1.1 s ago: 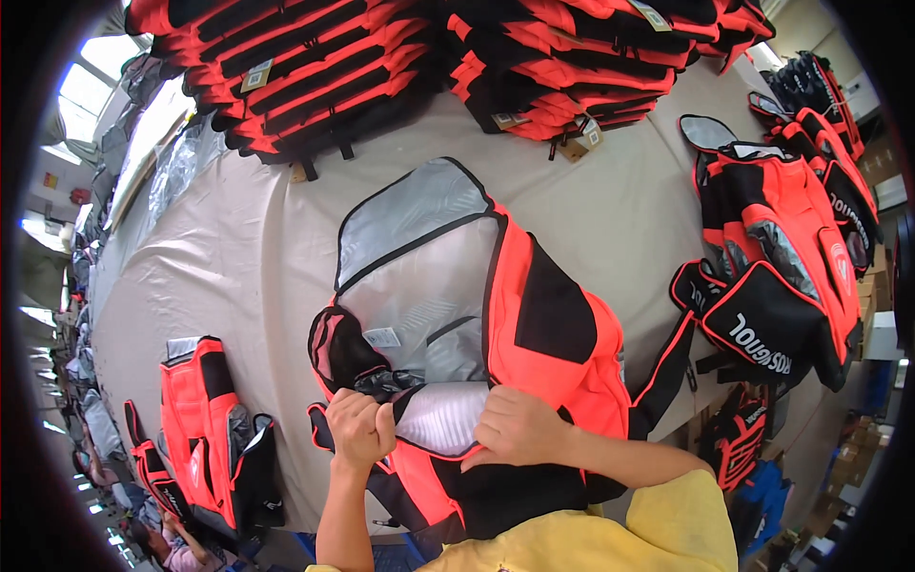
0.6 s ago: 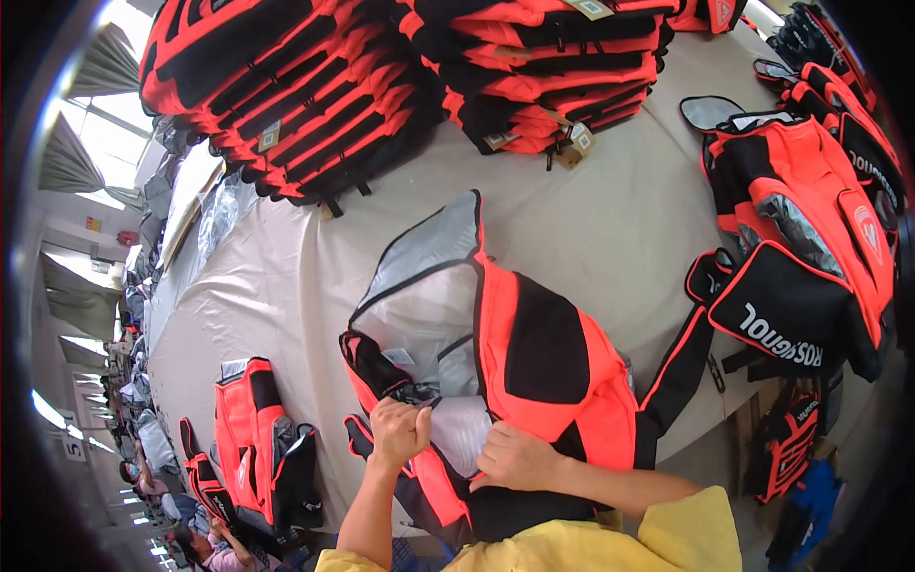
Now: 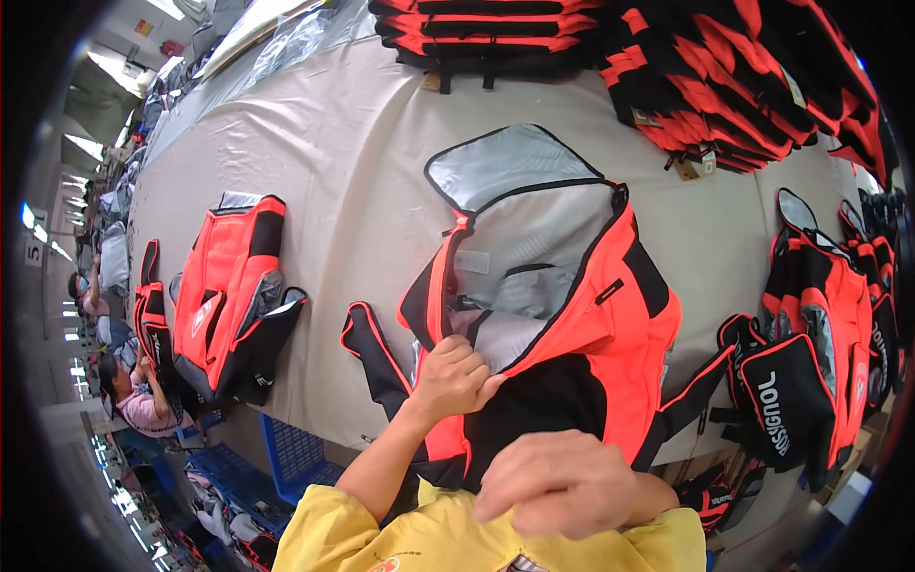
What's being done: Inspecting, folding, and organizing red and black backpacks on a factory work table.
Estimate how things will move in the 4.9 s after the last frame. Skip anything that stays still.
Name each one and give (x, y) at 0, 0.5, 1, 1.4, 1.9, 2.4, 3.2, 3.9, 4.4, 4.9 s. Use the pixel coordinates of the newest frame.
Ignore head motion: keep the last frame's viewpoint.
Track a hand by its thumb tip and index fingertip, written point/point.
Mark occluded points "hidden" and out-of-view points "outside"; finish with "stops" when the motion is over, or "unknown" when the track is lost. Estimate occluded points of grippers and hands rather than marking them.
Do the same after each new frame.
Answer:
red and black Rossignol backpack: (540, 336) (532, 327) (551, 311) (547, 305) (549, 303) (557, 310) (542, 334) (519, 353) (542, 333) (697, 304)
left hand: (502, 373)/(473, 381) (488, 334)/(464, 334) (534, 272)/(534, 237) (545, 274)/(546, 249) (589, 289)/(591, 281) (468, 308)/(467, 298) (399, 459)/(393, 461) (408, 460)/(407, 454) (454, 413)/(454, 401) (452, 423)/(504, 396)
right hand: (511, 510)/(498, 520) outside (520, 410)/(553, 379) (524, 408)/(552, 381) (522, 407)/(549, 381) (524, 402)/(549, 379) (570, 486)/(576, 479) (609, 454)/(596, 449) (577, 436)/(567, 417) outside/(737, 549)

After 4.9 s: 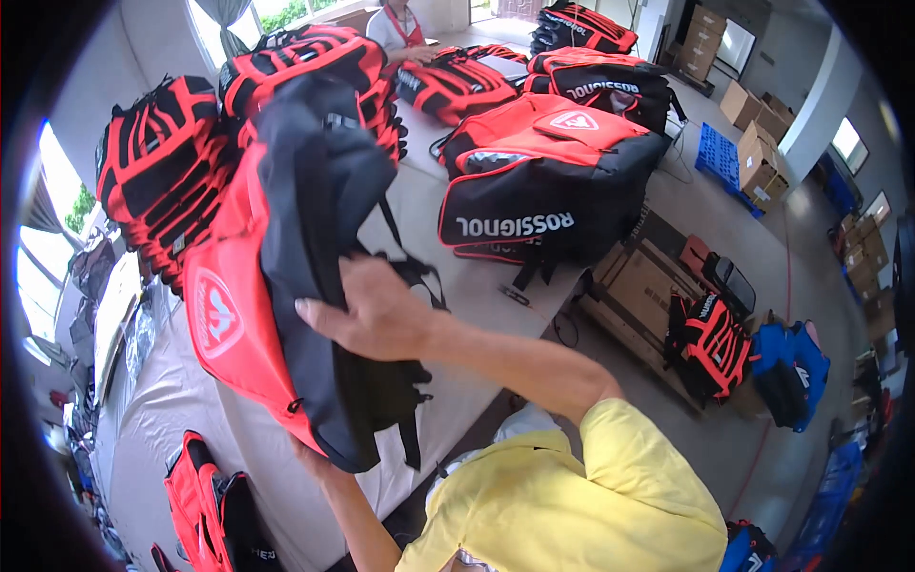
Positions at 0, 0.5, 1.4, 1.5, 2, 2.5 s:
red and black Rossignol backpack: (293, 265) (591, 43) (451, 204) stops
red and black Rossignol backpack: (212, 512) (212, 512) (212, 512) (212, 512) (209, 521) (261, 463)
left hand: (283, 421)/(298, 390) (476, 79)/(474, 76) (370, 480)/(380, 477) (329, 509)/(341, 507) (208, 540)/(219, 539) (395, 476)/(365, 451)
right hand: (306, 312)/(307, 276) outside (508, 227)/(501, 233) (496, 277)/(493, 280) (512, 400)/(516, 397) (466, 434)/(469, 424)

